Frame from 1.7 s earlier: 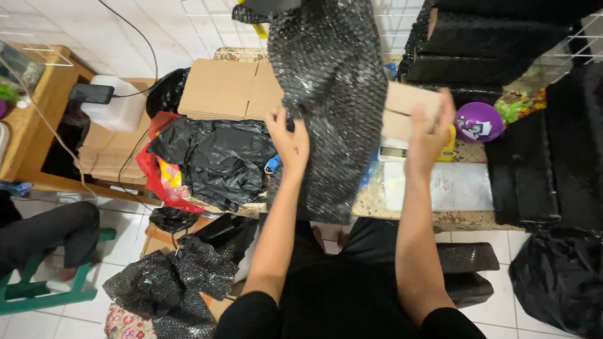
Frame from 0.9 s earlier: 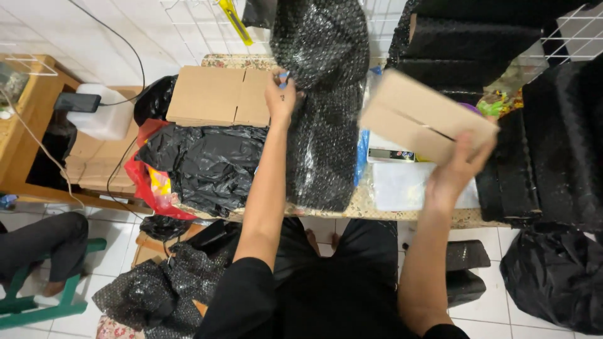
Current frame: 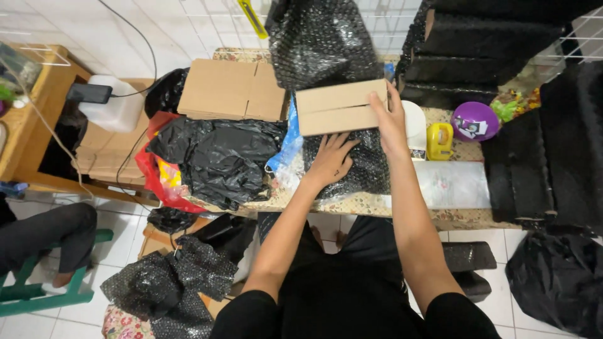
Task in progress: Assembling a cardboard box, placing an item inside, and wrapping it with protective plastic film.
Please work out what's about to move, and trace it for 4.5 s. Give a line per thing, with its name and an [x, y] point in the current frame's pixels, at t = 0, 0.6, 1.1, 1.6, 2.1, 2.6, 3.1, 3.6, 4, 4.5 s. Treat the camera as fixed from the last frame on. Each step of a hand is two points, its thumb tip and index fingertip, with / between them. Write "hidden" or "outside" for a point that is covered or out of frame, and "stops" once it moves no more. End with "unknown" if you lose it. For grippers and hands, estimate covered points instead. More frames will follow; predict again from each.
small brown cardboard box: [341, 107] [342, 109] [341, 109] [344, 109] [345, 109] [338, 97] [327, 105] [330, 108] hidden hidden
black bubble wrap sheet: [330, 73] [330, 74] [326, 73] [330, 67] [327, 66] [326, 57] [322, 58] [329, 62] [330, 72] [330, 68]
left hand: [349, 155]/[361, 141] [326, 155]/[337, 157] [346, 134]/[342, 120] [352, 134]/[343, 115] [350, 124]/[349, 116] [338, 109]/[339, 110] [355, 146]/[346, 94] [300, 121]/[306, 112] [295, 111]/[292, 106] [342, 111]/[345, 107]
right hand: [373, 90]/[387, 78] [370, 90]/[384, 84] [367, 96]/[380, 93] [345, 194]/[353, 175] [356, 145]/[354, 140] [350, 107]/[364, 87] [361, 92]/[365, 90] [368, 101]/[372, 99] [372, 101]/[375, 103] [373, 101]/[374, 96]

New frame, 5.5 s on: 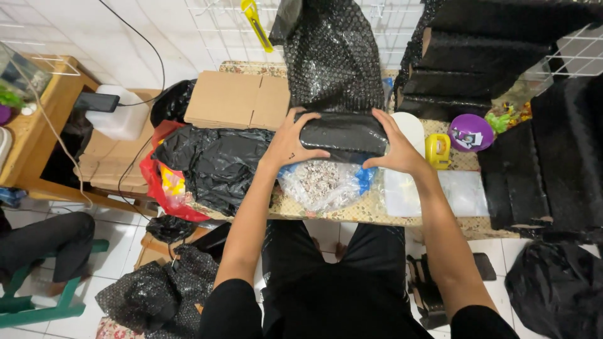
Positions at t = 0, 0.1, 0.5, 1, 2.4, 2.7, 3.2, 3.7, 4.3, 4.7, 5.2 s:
black bubble wrap sheet: [335, 89] [335, 89] [331, 87] [330, 84] [327, 90] [328, 90] [334, 92] [347, 102] [348, 94] [349, 92] [340, 86]
left hand: [328, 157]/[320, 117] [329, 156]/[319, 116] [327, 140]/[307, 112] [311, 119]/[294, 121] [349, 114]/[320, 132] [340, 122]/[328, 122] [352, 150]/[332, 119] [345, 134]/[337, 111] [339, 112]/[332, 103] [341, 111]/[321, 82] [340, 112]/[335, 101]
right hand: [360, 169]/[372, 112] [359, 165]/[373, 113] [360, 141]/[374, 108] [370, 111]/[375, 120] [355, 54]/[352, 55] [360, 59]/[364, 32] [374, 43]/[378, 29] [411, 43]/[395, 27] [401, 50]/[394, 48] [403, 59]/[398, 58] [364, 65]/[388, 66]

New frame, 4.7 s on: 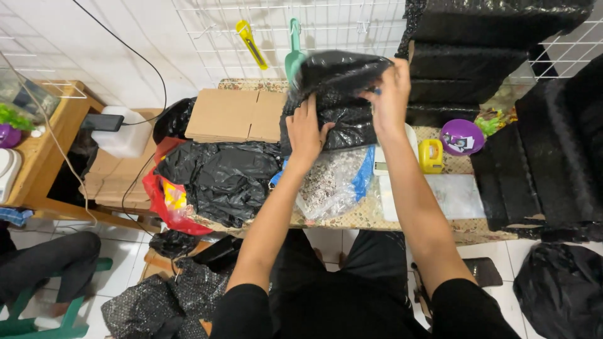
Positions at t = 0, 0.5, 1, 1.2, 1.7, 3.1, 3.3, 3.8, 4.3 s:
black bubble wrap sheet: [339, 102] [331, 96] [339, 115] [340, 116] [330, 118] [330, 144] [331, 147] [331, 144] [335, 150]
left hand: [334, 120]/[313, 94] [332, 121]/[327, 110] [321, 137]/[320, 120] [315, 131]/[316, 123] [336, 135]/[308, 108] [290, 162]/[301, 128] [295, 157]/[298, 137] [299, 136]/[303, 136] [304, 136]/[304, 130]
right hand: [387, 69]/[382, 67] [351, 75]/[374, 75] [383, 94]/[412, 71] [393, 93]/[414, 78] [344, 107]/[370, 73] [379, 151]/[381, 133] [383, 161]/[386, 125] [356, 151]/[358, 113] [368, 143]/[365, 121]

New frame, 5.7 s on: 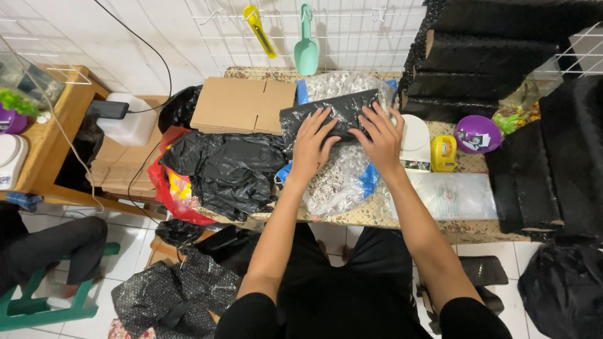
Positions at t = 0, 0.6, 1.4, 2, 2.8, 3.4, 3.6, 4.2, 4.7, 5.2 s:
left hand: [339, 135]/[338, 118] [338, 131]/[333, 117] [328, 127]/[330, 123] [330, 128]/[330, 127] [329, 126]/[329, 124] [332, 124]/[330, 126] [328, 124]/[328, 130] [329, 131]/[326, 135] [336, 133]/[330, 136] [378, 148]/[384, 155]
right hand: [349, 127]/[358, 117] [342, 130]/[336, 120] [335, 126]/[334, 123] [337, 119]/[335, 118] [340, 124]/[338, 122] [339, 126]/[338, 121] [338, 125]/[337, 123] [337, 125]/[332, 122] [346, 123]/[340, 118] [395, 139]/[390, 131]

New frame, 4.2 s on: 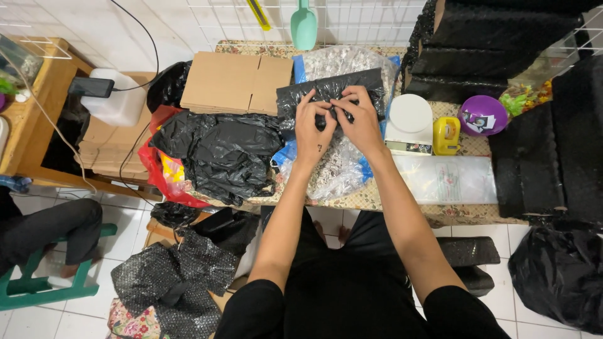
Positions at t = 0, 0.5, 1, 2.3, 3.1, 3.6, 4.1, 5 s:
left hand: [328, 113]/[325, 118] [336, 116]/[330, 119] [381, 132]/[387, 139] [420, 94]/[431, 72] [457, 133]/[466, 129] [465, 133]/[472, 126] [459, 136]/[465, 128] [458, 134]/[466, 125]
right hand: [337, 107]/[332, 103] [347, 104]/[340, 99] [398, 122]/[393, 113] [454, 147]/[462, 142] [452, 142]/[456, 142] [459, 148]/[461, 148] [456, 151]/[472, 150] [459, 153]/[476, 142]

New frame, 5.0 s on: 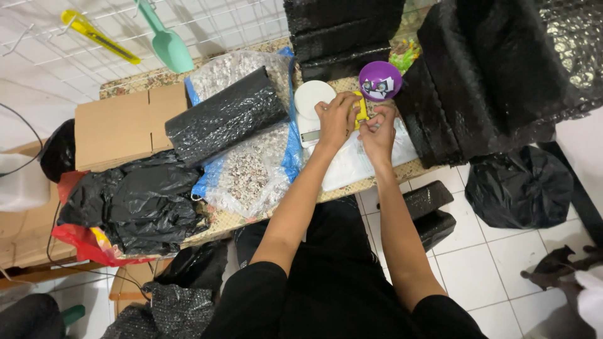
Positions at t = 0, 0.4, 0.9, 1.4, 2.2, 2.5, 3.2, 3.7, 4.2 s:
left hand: [359, 107]/[362, 97] [358, 107]/[360, 99] [350, 124]/[356, 117] [293, 132]/[294, 131] [218, 132]/[209, 112] [220, 129]/[220, 121] [223, 138]/[223, 130] [219, 139]/[217, 137] [217, 133]/[215, 134]
right hand: [365, 125]/[375, 111] [364, 129]/[375, 113] [361, 123]/[377, 110] [300, 131]/[313, 111] [242, 147]/[240, 146] [238, 149]/[235, 143] [224, 127]/[222, 129] [228, 122]/[234, 123] [220, 125]/[221, 124]

